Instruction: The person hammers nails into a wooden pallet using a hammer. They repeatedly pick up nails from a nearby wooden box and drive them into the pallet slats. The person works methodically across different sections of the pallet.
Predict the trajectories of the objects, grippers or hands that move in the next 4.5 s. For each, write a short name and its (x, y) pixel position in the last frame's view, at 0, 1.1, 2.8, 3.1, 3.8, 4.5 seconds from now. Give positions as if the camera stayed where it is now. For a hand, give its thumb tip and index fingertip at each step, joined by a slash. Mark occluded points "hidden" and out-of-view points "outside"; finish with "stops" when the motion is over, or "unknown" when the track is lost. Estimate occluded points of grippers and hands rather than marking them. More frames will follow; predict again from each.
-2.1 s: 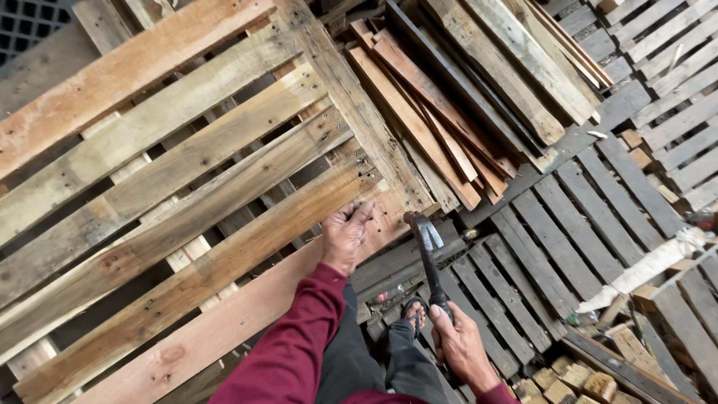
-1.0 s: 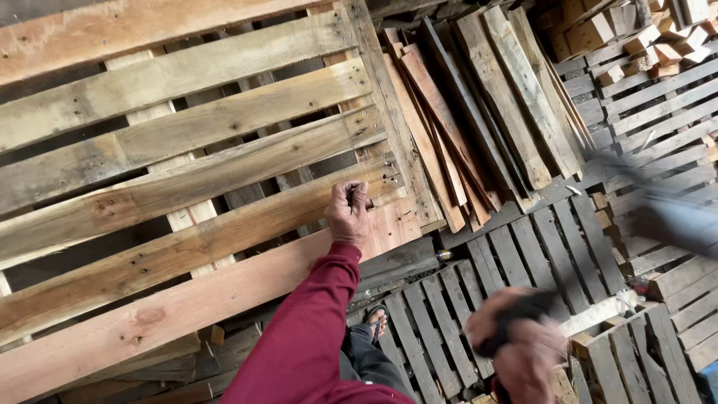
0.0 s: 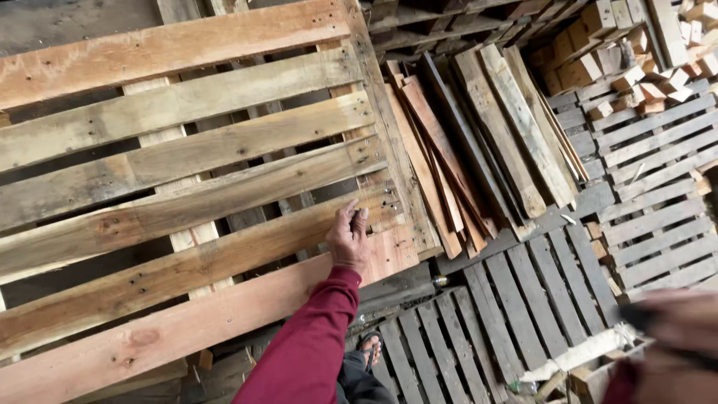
claw hammer with black grip: (673, 334) (427, 317) (588, 360) (427, 294) (552, 293) (313, 219)
handful of dark nails: (356, 220) (358, 289) hidden hidden (332, 237) (231, 208)
left hand: (363, 208)/(355, 200) (356, 272)/(357, 272) (338, 228)/(337, 235) (336, 224)/(334, 228) (340, 222)/(336, 226) (229, 190)/(232, 184)
right hand: (657, 314)/(612, 308) (415, 347)/(416, 353) (577, 383)/(527, 366) (435, 328)/(431, 336) (494, 339)/(485, 329) unknown

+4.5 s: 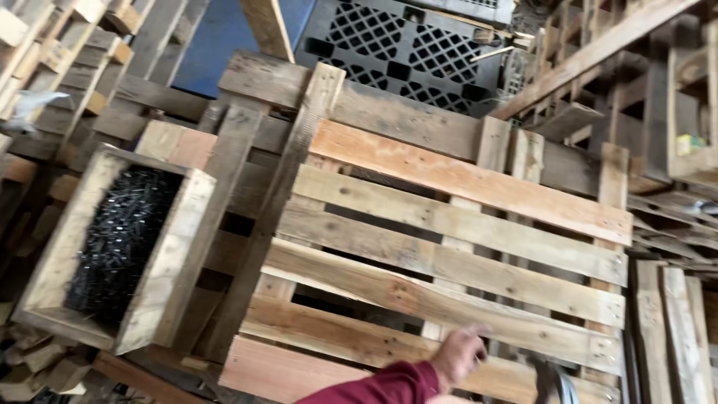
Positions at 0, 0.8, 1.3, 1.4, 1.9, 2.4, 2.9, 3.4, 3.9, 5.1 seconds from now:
claw hammer with black grip: outside (393, 237) (401, 246) (383, 240) (347, 207) (380, 256) (387, 276) (363, 287) (373, 234) hidden
handful of dark nails: (480, 349) (304, 211) (297, 186) (299, 183) (306, 182) (290, 210) (293, 204) (282, 222) (294, 201) (275, 199)
left hand: (488, 335)/(489, 330) (299, 187)/(303, 189) (306, 176)/(302, 171) (306, 176)/(303, 170) (309, 177)/(309, 170) (305, 204)/(301, 199) (307, 207)/(301, 196) (299, 215)/(291, 208) (306, 190)/(301, 184) (283, 190)/(273, 183)

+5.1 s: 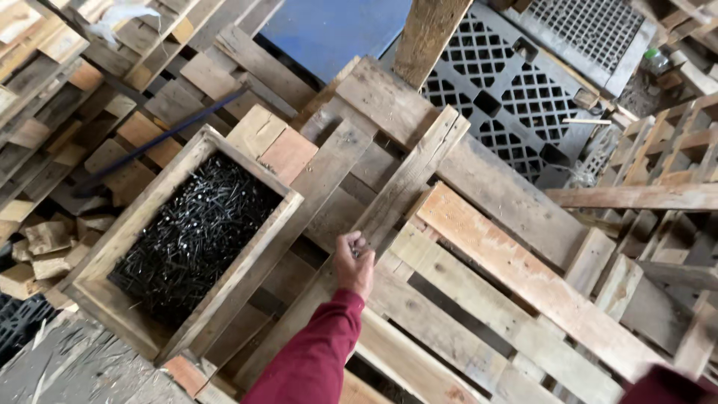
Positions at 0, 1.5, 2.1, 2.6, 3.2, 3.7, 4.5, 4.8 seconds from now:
claw hammer with black grip: hidden (458, 330) (449, 299) (468, 274) (639, 341) (644, 340) (443, 364) (440, 364)
handful of dark nails: (358, 247) (377, 252) (392, 247) hidden hidden hidden (359, 273) (363, 286)
left hand: (370, 242)/(361, 227) (389, 238)/(389, 243) (401, 241)/(403, 234) (359, 230)/(357, 236) (362, 235)/(349, 234) (354, 222)/(357, 232) (364, 262)/(371, 262) (364, 274)/(374, 268)
right hand: (639, 336)/(607, 331) (445, 354)/(440, 362) (451, 335)/(447, 349) (473, 327)/(469, 342) (562, 338)/(544, 332) (567, 333)/(545, 337) (435, 402)/outside (426, 398)/outside

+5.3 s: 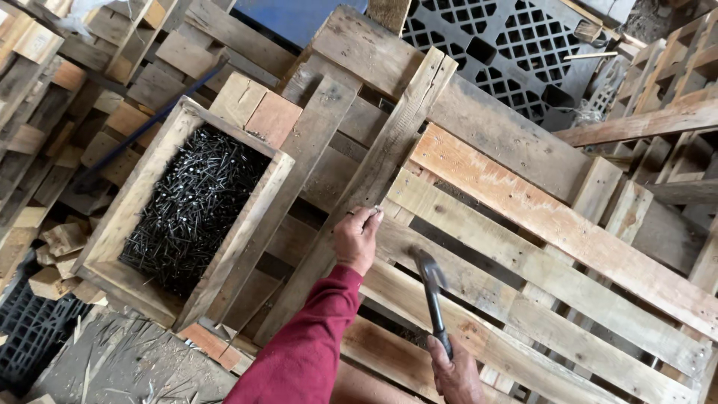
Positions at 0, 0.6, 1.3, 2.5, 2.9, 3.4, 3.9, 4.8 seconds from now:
claw hammer with black grip: (434, 309) (430, 264) (424, 319) (544, 298) (624, 300) (606, 272) (592, 270) (447, 282)
handful of dark nails: (369, 219) (372, 225) hidden (350, 230) (341, 225) (340, 227) (340, 227) (337, 237)
left hand: (381, 211)/(380, 207) (381, 218)/(383, 205) (351, 251)/(350, 244) (367, 220)/(363, 218) (365, 217)/(348, 220) (365, 216)/(347, 228) (360, 214)/(347, 234) (334, 222)/(335, 213)
right hand: (432, 338)/(433, 348) (432, 305)/(432, 318) (422, 357)/(419, 361) (501, 284)/(485, 276) (598, 269)/(566, 274) (566, 256)/(540, 262) (535, 257)/(518, 257) (439, 323)/(438, 322)

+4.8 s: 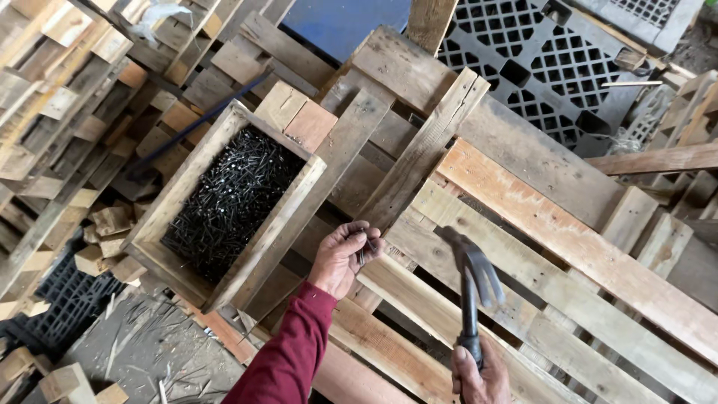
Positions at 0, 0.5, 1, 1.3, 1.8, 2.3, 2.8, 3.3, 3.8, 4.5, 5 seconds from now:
claw hammer with black grip: (469, 303) (470, 308) (457, 293) (504, 267) (580, 231) (665, 283) (518, 259) (497, 272) (463, 337) (424, 306) (416, 356)
handful of dark nails: (363, 247) (374, 244) (388, 241) hidden hidden hidden (342, 224) (343, 278) (352, 262) (370, 269) (338, 295)
left hand: (362, 232)/(364, 223) (382, 227)/(383, 229) (400, 230)/(398, 226) (366, 224)/(369, 212) (344, 221)/(334, 210) (332, 204)/(324, 198) (339, 211)/(335, 207) (336, 260)/(339, 260) (366, 259)/(365, 254) (379, 258)/(382, 249) (358, 287)/(357, 277)
right hand: (457, 344)/(457, 343) (463, 343)/(463, 348) (450, 332)/(450, 336) (489, 321)/(481, 319) (515, 290)/(500, 292) (568, 294)/(542, 289) (484, 314)/(479, 318) (465, 315)/(461, 312) (453, 373)/(452, 376) (428, 348)/(431, 361) outside

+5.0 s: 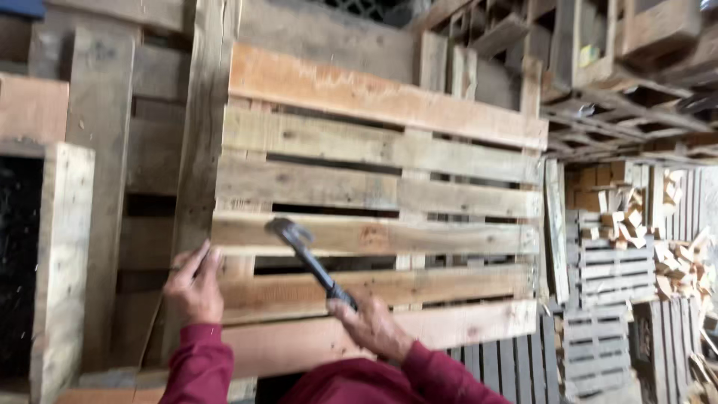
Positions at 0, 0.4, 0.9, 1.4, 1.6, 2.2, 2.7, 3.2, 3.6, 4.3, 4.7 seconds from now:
claw hammer with black grip: (314, 267) (324, 227) (297, 170) (309, 128) (373, 126) (285, 216) (320, 229) (321, 226) (309, 226) (394, 193) (348, 177)
handful of dark nails: (202, 263) (197, 240) (193, 234) (178, 234) (169, 240) (161, 247) (196, 255) (191, 236) (200, 226) hidden hidden
left hand: (219, 242)/(213, 234) (212, 218)/(208, 211) (205, 212)/(189, 202) (203, 212)/(180, 217) (169, 225)/(156, 219) (149, 244)/(142, 232) (167, 240)/(181, 241) (199, 220)/(196, 215) (204, 204)/(198, 197) (158, 224)/(137, 210) (151, 235)/(120, 231)
right hand: (338, 306)/(348, 314) (345, 259)/(346, 269) (333, 211)/(337, 228) (334, 184)/(336, 202) (351, 199)/(332, 193) (299, 239)/(312, 246) (334, 254)/(347, 261) (337, 253)/(350, 264) (326, 250)/(338, 258) (353, 230)/(340, 219) (321, 203)/(311, 204)

